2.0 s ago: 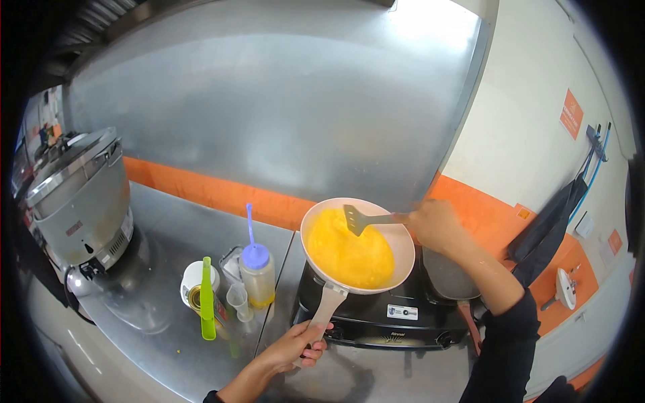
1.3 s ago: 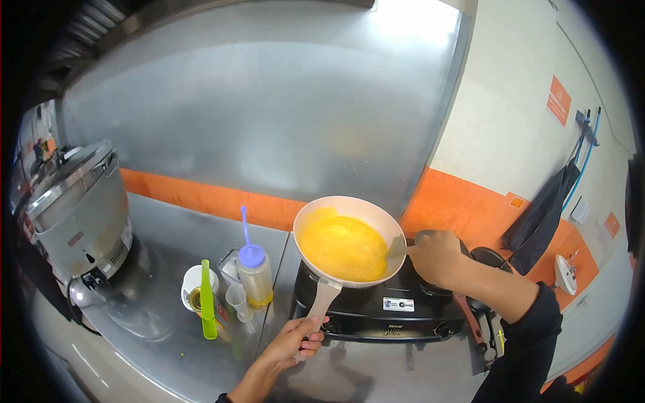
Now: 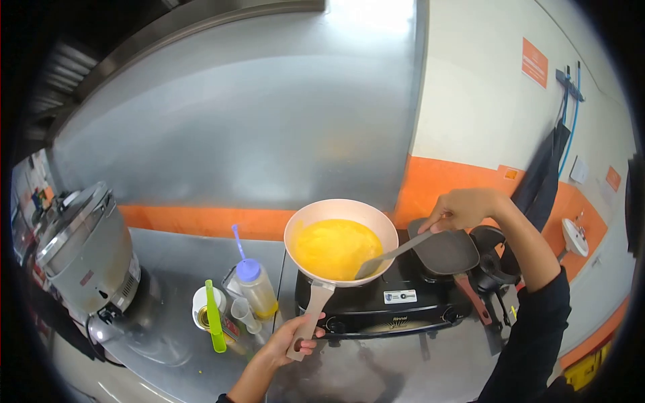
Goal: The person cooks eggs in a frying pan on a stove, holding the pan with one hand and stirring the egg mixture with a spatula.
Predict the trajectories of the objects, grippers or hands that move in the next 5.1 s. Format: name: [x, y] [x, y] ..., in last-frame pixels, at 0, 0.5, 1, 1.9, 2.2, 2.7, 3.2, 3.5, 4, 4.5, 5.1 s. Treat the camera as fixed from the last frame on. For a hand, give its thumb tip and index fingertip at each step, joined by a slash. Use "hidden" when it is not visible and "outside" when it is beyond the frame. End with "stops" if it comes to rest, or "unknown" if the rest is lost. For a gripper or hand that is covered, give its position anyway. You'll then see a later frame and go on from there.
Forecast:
grey slotted spatula: [393, 253] [332, 255] [357, 237] [362, 226] [367, 269] [316, 259] [350, 224] [367, 230] [308, 258] [356, 225] [399, 238]
right hand: [431, 226]/[418, 225] [358, 261]/[353, 264] [378, 244]/[370, 250] [370, 234]/[372, 244] [405, 256]/[395, 256] [335, 270]/[340, 278] [356, 226]/[356, 233] [406, 235]/[401, 238] [323, 272]/[324, 282] [360, 231]/[358, 231] [429, 249]/[427, 246]

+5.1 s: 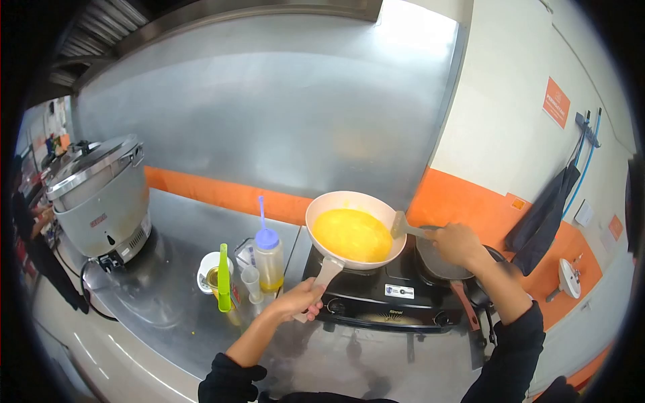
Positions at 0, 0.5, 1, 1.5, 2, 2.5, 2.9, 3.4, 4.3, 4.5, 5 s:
grey slotted spatula: [412, 230] [380, 210] [392, 218] [386, 241] [361, 218] [388, 213] [373, 242] [347, 221] [388, 241] [386, 227] [378, 206]
left hand: [324, 287]/[324, 286] [324, 289]/[325, 283] [323, 287]/[322, 281] [323, 287]/[321, 280] [325, 287]/[322, 285] [312, 313]/[298, 291] [307, 317]/[294, 295] stops
right hand: [437, 243]/[434, 242] [408, 215]/[399, 212] [424, 221]/[417, 215] [414, 231]/[417, 233] [379, 215]/[385, 218] [422, 206]/[414, 198] [402, 242]/[395, 238] [363, 225]/[362, 221] [415, 237]/[414, 236] [407, 223]/[409, 222] [405, 207]/[403, 205]

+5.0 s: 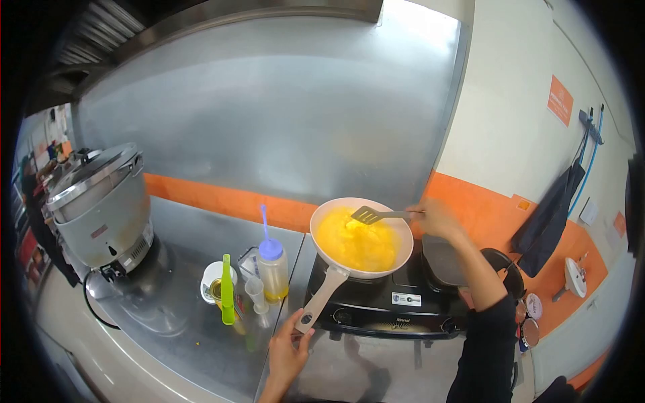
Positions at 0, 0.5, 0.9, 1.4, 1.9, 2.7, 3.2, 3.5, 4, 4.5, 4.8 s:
grey slotted spatula: [384, 215] [397, 258] [389, 231] [392, 233] [388, 250] [383, 221] [371, 248] [355, 231] [384, 229] [356, 254] [349, 229]
right hand: [411, 215]/[410, 214] [428, 252]/[421, 252] [411, 234]/[411, 231] [429, 227]/[419, 224] [419, 250]/[407, 243] [417, 220]/[410, 214] [400, 256]/[395, 247] [380, 236]/[376, 232] [418, 226]/[412, 219] [382, 267]/[378, 257] [365, 244]/[364, 236]

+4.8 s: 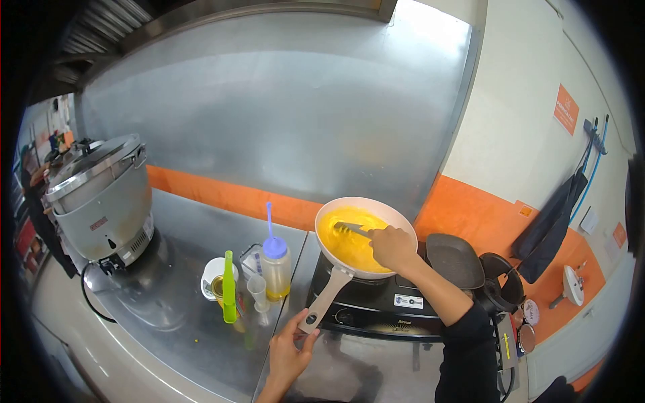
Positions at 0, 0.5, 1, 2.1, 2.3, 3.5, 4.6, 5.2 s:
grey slotted spatula: [356, 230] [415, 234] [392, 245] [411, 257] [397, 248] [399, 255] [405, 260] [367, 229]
right hand: [371, 245]/[370, 237] [448, 232]/[441, 222] [421, 246]/[415, 240] [444, 255]/[440, 245] [431, 249]/[426, 245] [435, 253]/[431, 252] [444, 254]/[435, 250] [390, 238]/[386, 231]

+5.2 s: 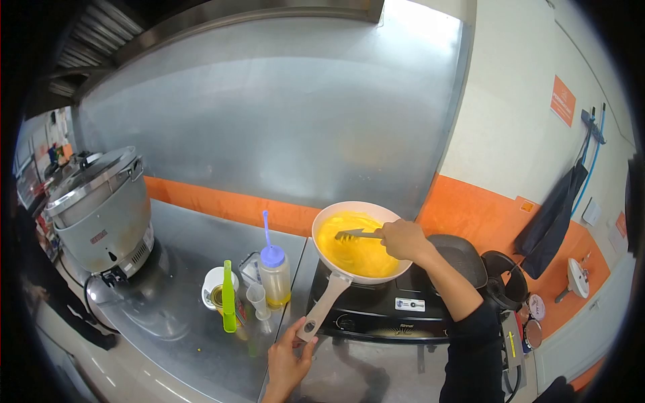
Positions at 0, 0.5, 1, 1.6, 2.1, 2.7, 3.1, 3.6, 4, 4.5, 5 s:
grey slotted spatula: [363, 235] [396, 242] [369, 256] [386, 230] [399, 259] [369, 228] [407, 253] [397, 243] [374, 229] [403, 265] [359, 239]
right hand: [387, 243]/[383, 236] [436, 243]/[428, 237] [393, 264]/[389, 256] [416, 234]/[411, 227] [431, 257]/[424, 249] [392, 234]/[389, 229] [442, 243]/[436, 242] [428, 238]/[426, 237] [400, 235]/[394, 229] [443, 254]/[436, 249] [385, 246]/[382, 244]

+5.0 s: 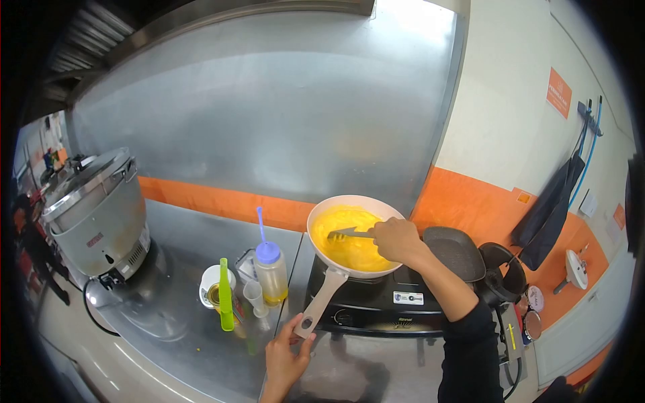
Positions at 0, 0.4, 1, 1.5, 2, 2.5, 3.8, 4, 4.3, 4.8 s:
pale pink frying pan: [358, 238] [357, 239] [359, 239] [363, 235] [371, 233] stops
grey slotted spatula: [355, 234] [376, 213] [391, 253] [373, 219] [407, 216] [415, 232] [413, 221] [417, 242] [366, 246] [387, 224]
left hand: [311, 336]/[298, 316] [312, 336]/[298, 316] [309, 338]/[298, 317] [311, 337]/[300, 316] [323, 324]/[301, 303] [331, 309]/[321, 289] [334, 312]/[322, 289] [334, 311]/[322, 290] [332, 313]/[325, 292] [335, 312]/[327, 287]
right hand: [381, 240]/[378, 238] [410, 215]/[405, 211] [423, 245]/[413, 242] [395, 221]/[393, 218] [438, 201]/[430, 203] [424, 243]/[423, 242] [447, 207]/[437, 207] [445, 226]/[435, 228] [395, 248]/[387, 246] [425, 231]/[418, 236]

